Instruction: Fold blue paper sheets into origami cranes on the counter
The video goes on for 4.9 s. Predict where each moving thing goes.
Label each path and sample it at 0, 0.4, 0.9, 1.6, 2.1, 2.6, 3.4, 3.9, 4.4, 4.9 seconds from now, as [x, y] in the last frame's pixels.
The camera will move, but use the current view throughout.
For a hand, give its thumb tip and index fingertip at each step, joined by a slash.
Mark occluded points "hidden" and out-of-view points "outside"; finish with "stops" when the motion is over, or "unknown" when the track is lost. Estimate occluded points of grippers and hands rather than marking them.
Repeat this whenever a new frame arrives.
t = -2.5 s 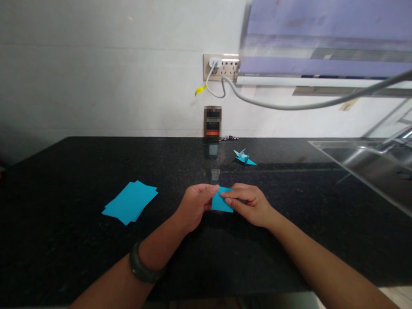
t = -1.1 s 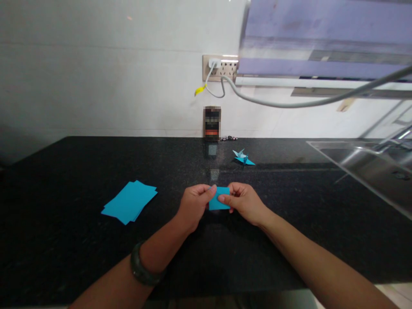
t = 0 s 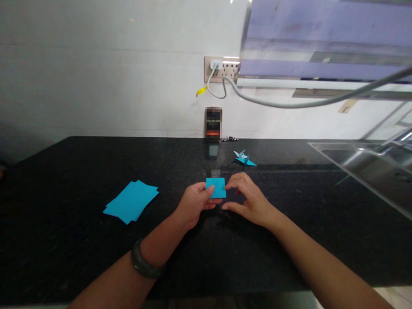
left hand: [218, 186]/[218, 189] [219, 189]/[219, 191] [225, 194]/[226, 190] [225, 197]/[227, 192] [226, 198]/[227, 195] [218, 184]/[225, 198] [226, 196]/[224, 204] [224, 194]/[223, 199] [226, 195]/[226, 201] [219, 187]/[218, 194]
right hand: [224, 206]/[225, 189] [227, 200]/[221, 195] [228, 188]/[227, 192] [225, 187]/[226, 192] [224, 187]/[226, 192] [225, 187]/[229, 191] [224, 188]/[229, 193] [227, 185]/[227, 183] [222, 191]/[227, 197] [227, 188]/[227, 191]

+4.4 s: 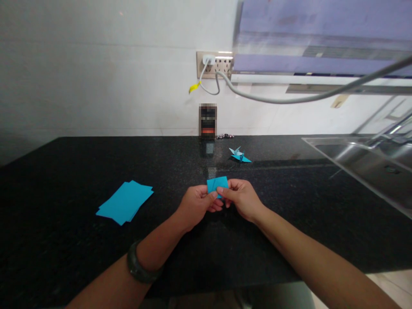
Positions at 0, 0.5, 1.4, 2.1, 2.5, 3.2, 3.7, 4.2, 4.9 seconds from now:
partly folded blue origami paper: [217, 186] [218, 184] [215, 192] [215, 191] [214, 192] [212, 197] stops
left hand: [221, 193]/[221, 199] [214, 185]/[214, 191] [214, 186]/[212, 180] [212, 184]/[213, 181] [212, 184]/[213, 183] [213, 187]/[215, 188] [213, 184]/[211, 189] [212, 184]/[211, 188] [215, 187]/[213, 191]
right hand: [217, 189]/[222, 195] [222, 185]/[222, 188] [219, 188]/[220, 185] [219, 190]/[217, 187] [221, 190]/[214, 183] [222, 200]/[209, 196] [216, 190]/[218, 190] [215, 192]/[220, 196] [216, 193]/[218, 199]

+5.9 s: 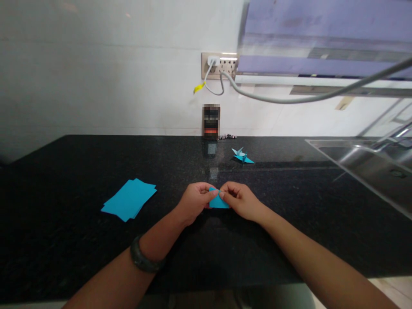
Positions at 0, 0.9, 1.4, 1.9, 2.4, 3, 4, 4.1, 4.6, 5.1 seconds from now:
partly folded blue origami paper: [218, 200] [216, 186] [219, 181] [219, 181] [218, 182] [220, 189] [218, 192] stops
left hand: [221, 192]/[217, 194] [214, 184]/[216, 182] [217, 184]/[216, 183] [222, 186]/[223, 185] [221, 187]/[223, 184] [216, 191]/[215, 184] [218, 185]/[218, 190] [218, 186]/[218, 189] [217, 187]/[217, 192] [219, 188]/[215, 191]
right hand: [221, 195]/[223, 199] [222, 193]/[213, 191] [223, 187]/[221, 188] [223, 186]/[222, 190] [223, 185]/[223, 188] [220, 194]/[218, 179] [220, 188]/[214, 184] [220, 189]/[213, 185] [218, 194]/[212, 183] [215, 197]/[211, 182]

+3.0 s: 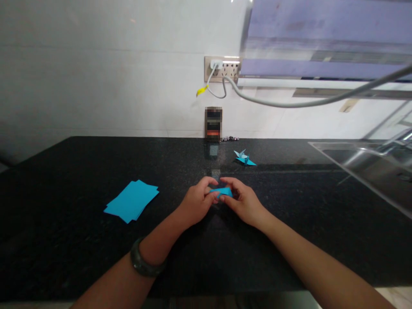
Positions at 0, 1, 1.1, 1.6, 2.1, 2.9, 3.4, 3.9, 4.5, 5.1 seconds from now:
partly folded blue origami paper: [222, 192] [220, 195] [220, 195] [220, 193] [220, 195] [219, 202] [223, 199] [220, 198] stops
left hand: [218, 194]/[218, 186] [220, 188]/[220, 193] [220, 189]/[220, 192] [219, 190]/[219, 195] [222, 191]/[217, 194] [219, 190]/[215, 195] [221, 192]/[219, 197] [218, 186]/[216, 193] [218, 186]/[214, 191] [222, 190]/[220, 193]
right hand: [222, 197]/[220, 182] [223, 191]/[216, 187] [222, 192]/[215, 188] [220, 197]/[214, 186] [218, 200]/[214, 185] [218, 193]/[225, 205] [211, 203]/[215, 207] [211, 209]/[217, 206] [214, 197]/[217, 204] [220, 191]/[224, 197]

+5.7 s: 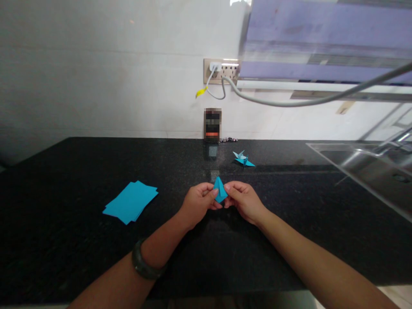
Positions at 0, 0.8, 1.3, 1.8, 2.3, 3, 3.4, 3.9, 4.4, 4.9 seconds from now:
partly folded blue origami paper: [220, 191] [222, 190] [221, 197] [222, 202] [221, 198] [219, 201] [219, 192] stops
right hand: [225, 186]/[223, 193] [224, 190]/[223, 191] [221, 194]/[222, 191] [226, 193]/[224, 192] [225, 191]/[223, 190] [220, 192]/[223, 197] [222, 186]/[225, 192] [223, 192]/[218, 190] stops

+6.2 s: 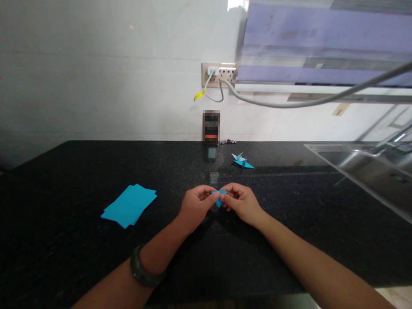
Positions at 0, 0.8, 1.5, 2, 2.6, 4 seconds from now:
partly folded blue origami paper: [219, 197] [218, 201] [221, 189] [219, 190] [217, 192] [217, 187]
left hand: [220, 195]/[218, 194] [217, 193]/[215, 197] [222, 196]/[221, 196] [213, 188]/[212, 193] [221, 195]/[219, 194] [214, 188]/[217, 189]
right hand: [218, 196]/[219, 195] [217, 198]/[219, 199] [226, 182]/[226, 197] [224, 189]/[223, 191] [220, 192]/[221, 191] [225, 189]/[227, 183]

